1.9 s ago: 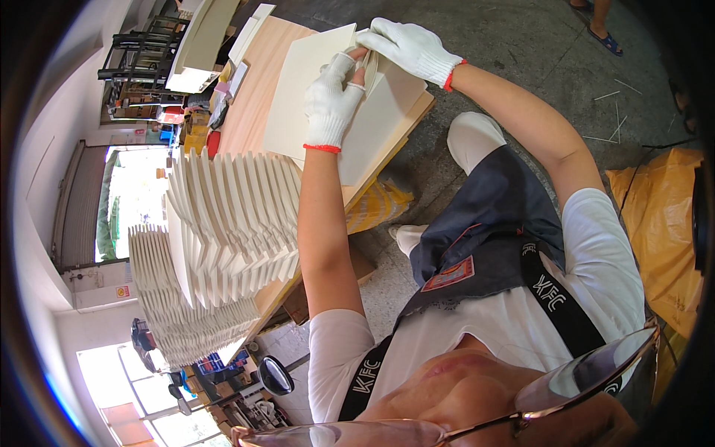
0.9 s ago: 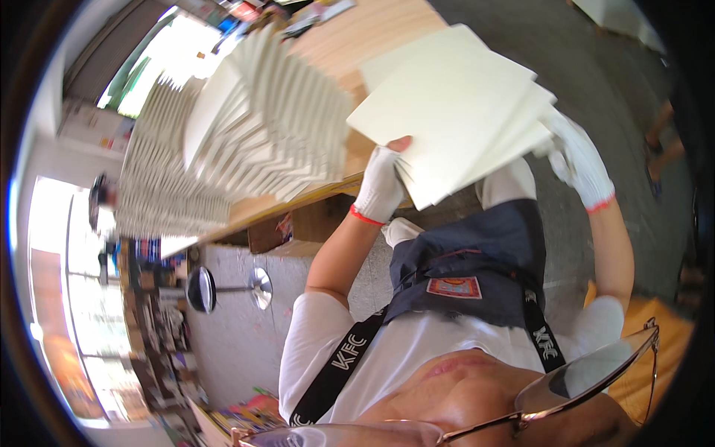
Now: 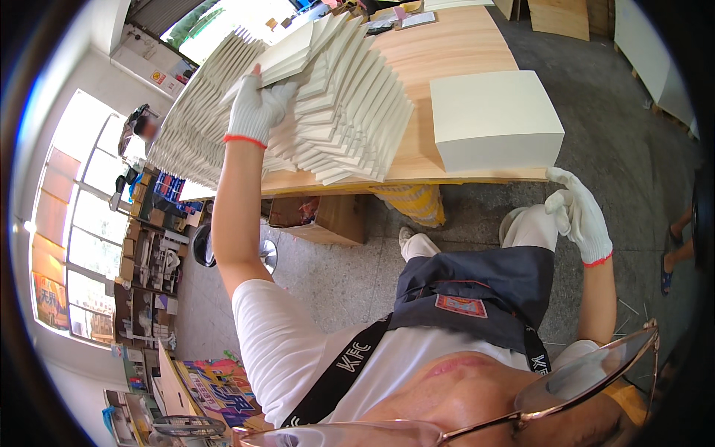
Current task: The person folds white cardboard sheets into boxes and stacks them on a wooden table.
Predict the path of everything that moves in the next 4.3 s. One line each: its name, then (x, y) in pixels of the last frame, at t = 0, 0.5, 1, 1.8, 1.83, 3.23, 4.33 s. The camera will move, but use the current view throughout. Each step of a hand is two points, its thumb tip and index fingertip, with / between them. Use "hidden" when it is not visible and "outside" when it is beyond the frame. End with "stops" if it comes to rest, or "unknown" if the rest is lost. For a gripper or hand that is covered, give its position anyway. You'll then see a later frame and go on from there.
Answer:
left hand: (258, 66)/(274, 65) (474, 117)/(481, 98) (524, 116)/(533, 108) (530, 122)/(539, 104) (529, 125)/(540, 108) (530, 124)/(543, 106) (529, 126)/(537, 110)
right hand: (572, 175)/(548, 174) (572, 130)/(572, 131) (543, 95)/(551, 108) (554, 106)/(552, 103) (554, 107)/(552, 104) (558, 106)/(560, 117) (553, 110)/(552, 106)

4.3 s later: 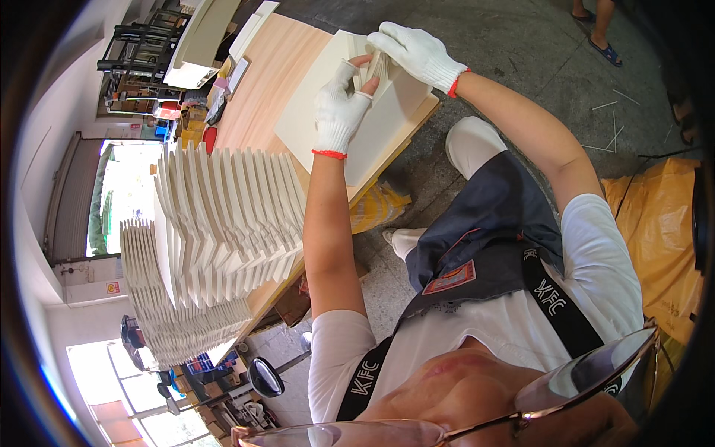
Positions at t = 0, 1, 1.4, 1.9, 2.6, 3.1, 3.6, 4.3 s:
right hand: (379, 45)/(377, 42) (376, 40)/(386, 45) (386, 56)/(397, 48) (381, 44)/(381, 44) (382, 45)/(382, 43) (391, 51)/(380, 43) (387, 46)/(383, 42) (386, 44)/(391, 44)

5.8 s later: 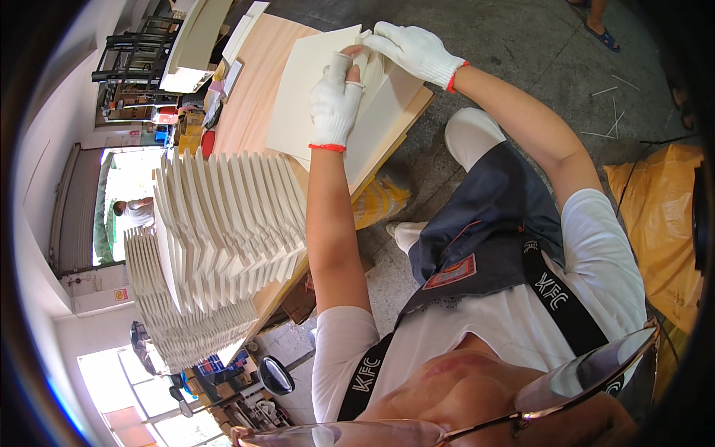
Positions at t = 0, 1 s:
left hand: (361, 69)/(359, 51) (377, 79)/(370, 56)

